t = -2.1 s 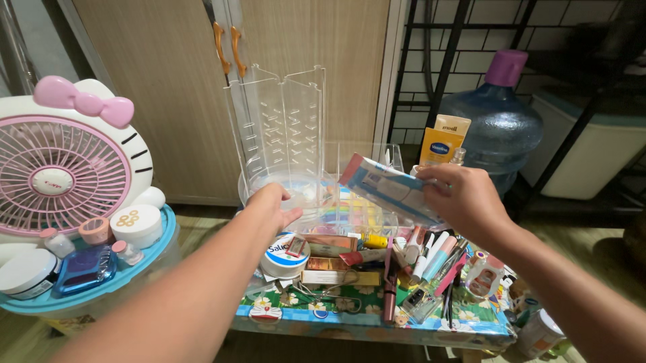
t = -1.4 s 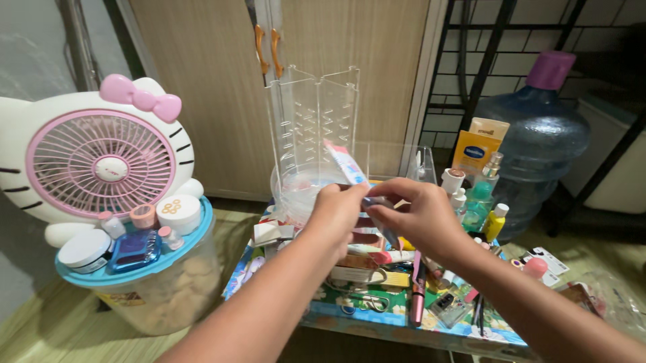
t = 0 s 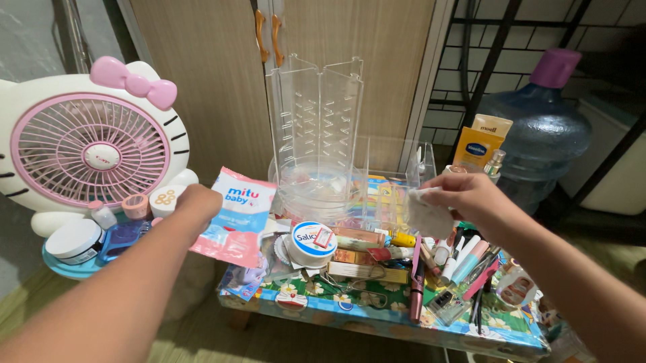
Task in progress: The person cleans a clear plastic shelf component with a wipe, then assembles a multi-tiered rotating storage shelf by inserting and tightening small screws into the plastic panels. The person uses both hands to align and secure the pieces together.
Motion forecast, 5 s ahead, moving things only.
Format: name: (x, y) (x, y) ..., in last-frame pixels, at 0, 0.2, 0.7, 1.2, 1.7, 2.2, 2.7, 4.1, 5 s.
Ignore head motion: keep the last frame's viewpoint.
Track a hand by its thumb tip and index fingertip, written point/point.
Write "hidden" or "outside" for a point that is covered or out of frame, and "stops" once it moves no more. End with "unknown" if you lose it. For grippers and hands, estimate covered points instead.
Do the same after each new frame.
pink and blue baby wipes pack: (237, 217) (231, 220) (230, 213) (257, 212) (342, 223) (412, 233) (439, 231) (428, 235) (416, 235)
crumpled white wipe: (429, 215) (423, 218) (413, 224) (411, 227) (433, 213) (485, 203) (507, 201) (434, 230) (426, 234)
left hand: (211, 202)/(212, 203) (212, 202)/(207, 198) (214, 200)/(210, 192) (239, 197)/(235, 198) (319, 215)/(327, 221) (392, 232)/(414, 237) (413, 239)/(439, 236) (392, 222)/(392, 228) (314, 200)/(317, 200)
right hand: (426, 193)/(421, 192) (420, 203)/(415, 201) (408, 208)/(402, 209) (405, 210)/(399, 209) (427, 197)/(422, 192) (473, 187)/(482, 183) (496, 183)/(503, 182) (436, 258)/(420, 242) (413, 244)/(410, 228)

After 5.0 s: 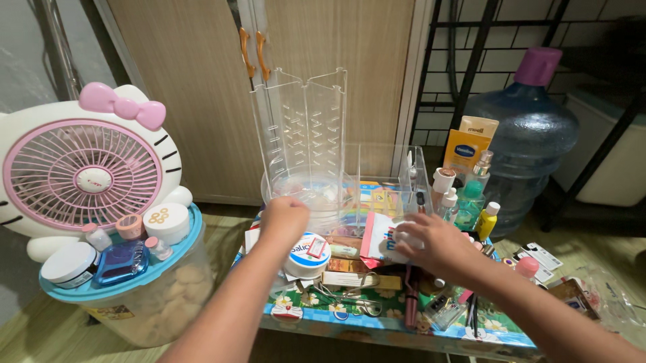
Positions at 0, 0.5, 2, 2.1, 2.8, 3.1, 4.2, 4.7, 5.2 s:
clear curved shelf tray: (308, 196) (307, 201) (351, 185) (351, 185) (332, 197) (330, 194) (300, 167) (312, 158) (312, 139)
left hand: (301, 210)/(305, 209) (298, 192)/(287, 213) (334, 192)/(329, 201) (333, 192)/(329, 202) (316, 199)/(312, 208) (312, 194)/(309, 203) (261, 155)/(259, 161) (272, 132)/(262, 131) (273, 126)/(267, 130)
right hand: (399, 248)/(397, 232) (407, 233)/(403, 229) (471, 295)/(467, 290) (472, 299)/(462, 290) (428, 270)/(414, 250) (428, 266)/(412, 241) (334, 153)/(332, 160) (347, 135)/(338, 149) (347, 126)/(335, 140)

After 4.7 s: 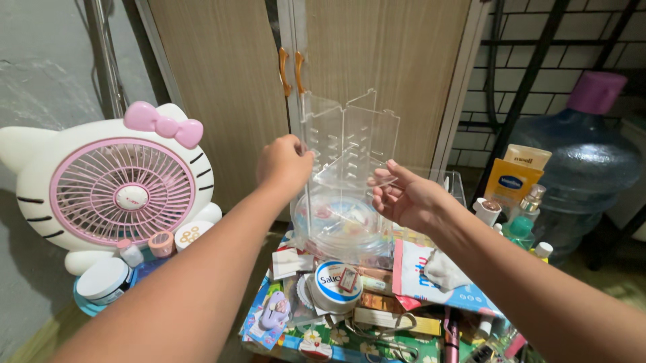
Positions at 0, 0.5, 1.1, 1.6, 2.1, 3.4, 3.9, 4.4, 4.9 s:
pink and blue baby wipes pack: (442, 278) (442, 278) (442, 278) (442, 278) (442, 278) (442, 278) (442, 278) (417, 255) (440, 204)
crumpled white wipe: (445, 271) (445, 271) (445, 271) (445, 271) (445, 271) (445, 271) (445, 266) (430, 235) (412, 197)
clear curved shelf tray: (349, 182) (350, 163) (349, 163) (349, 155) (351, 152) (356, 151) stops
left hand: (310, 155)/(300, 154) (312, 149)/(306, 153) (312, 151)/(306, 156) (312, 151)/(307, 155) (337, 165)/(310, 159) (321, 177)/(310, 161) (328, 189)/(326, 181) (399, 241)/(402, 224) (408, 207)/(415, 199)
right hand: (389, 160)/(379, 174) (388, 149)/(375, 164) (386, 151)/(376, 166) (384, 137)/(375, 153) (389, 146)/(386, 151) (395, 175)/(393, 158) (448, 278)/(428, 249) (444, 278)/(431, 268) (457, 197)/(454, 173)

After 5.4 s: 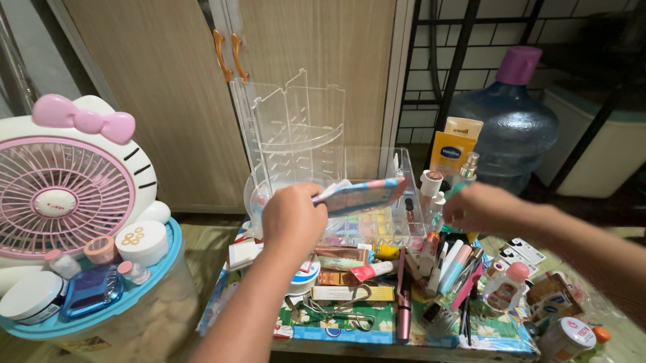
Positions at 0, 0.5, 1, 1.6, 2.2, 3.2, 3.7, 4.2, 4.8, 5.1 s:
pink and blue baby wipes pack: (361, 196) (370, 212) (361, 242) (356, 248) stops
crumpled white wipe: (333, 190) (345, 207) (356, 237) hidden hidden (351, 245) stops
black tweezers: (465, 321) (465, 321) (465, 321) (465, 321) (472, 323) (388, 161) (363, 169) (368, 169) (374, 169) (380, 173)
tiny white ring fastener: hidden hidden hidden hidden hidden (375, 159) (355, 168) (361, 166) (355, 163) (356, 167)
left hand: (318, 205)/(323, 197) (334, 221)/(337, 209) (337, 254)/(343, 248) (374, 249)/(371, 240) (378, 253)/(375, 246) (362, 153)/(367, 153) (352, 164)/(353, 164) (356, 168)/(353, 161) (351, 166)/(350, 159) (350, 168)/(351, 164)
right hand: (454, 226)/(448, 222) (448, 247)/(439, 244) (451, 227)/(458, 218) (493, 306)/(491, 306) (492, 323)/(487, 321) (399, 164)/(390, 164) (367, 171)/(360, 170) (372, 172)/(366, 172) (374, 176)/(373, 167) (376, 180)/(373, 166)

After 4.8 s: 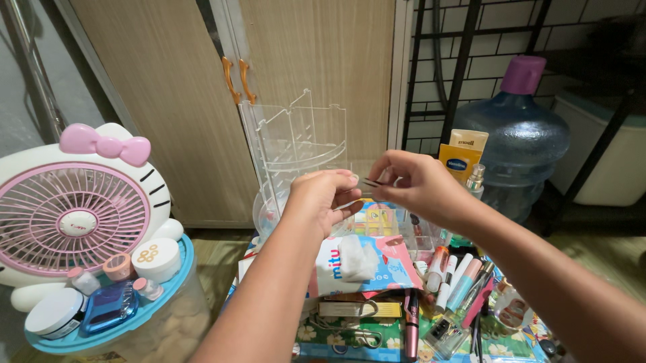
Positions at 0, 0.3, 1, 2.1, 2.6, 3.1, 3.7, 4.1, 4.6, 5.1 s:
clear curved shelf tray: (305, 154) (305, 154) (297, 155) (265, 153) stops
black tweezers: (376, 184) (381, 187) (386, 171) (319, 152) (304, 147) (303, 148) (303, 149) (304, 147) (301, 146) (301, 151)
tiny white ring fastener: (356, 178) (357, 182) (374, 167) (309, 150) hidden hidden hidden hidden hidden hidden
left hand: (352, 181)/(351, 174) (352, 183)/(352, 179) (329, 180)/(331, 150) (295, 175)/(277, 161) stops
right hand: (374, 191)/(373, 182) (376, 195)/(373, 181) (395, 176)/(384, 169) (327, 153)/(314, 151) (311, 148)/(301, 143) (309, 152)/(301, 144) (302, 145)/(300, 144) (308, 148)/(306, 148) (304, 144)/(305, 144) (303, 150)/(303, 150)

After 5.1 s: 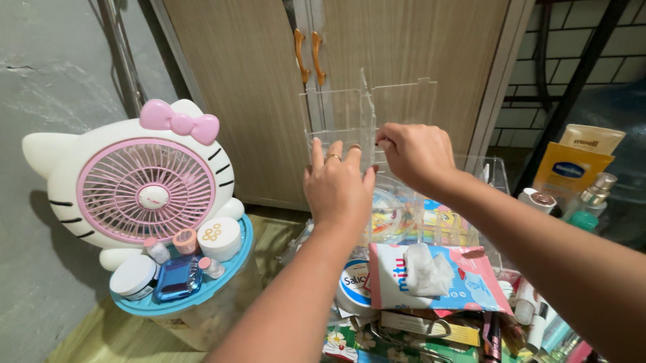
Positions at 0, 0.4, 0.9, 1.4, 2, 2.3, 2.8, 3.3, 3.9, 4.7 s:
black tweezers: (378, 143) (414, 148) (469, 175) (447, 195) (436, 186) (408, 141) (383, 137) (382, 139) (384, 143) (384, 153)
right hand: (382, 142)/(382, 142) (419, 149)/(416, 149) (475, 176)/(469, 171) (454, 197)/(448, 194) (445, 187)/(440, 183) (423, 144)/(412, 142) (398, 138)/(380, 132) (394, 139)/(383, 134) (392, 144)/(381, 136) (385, 157)/(380, 143)

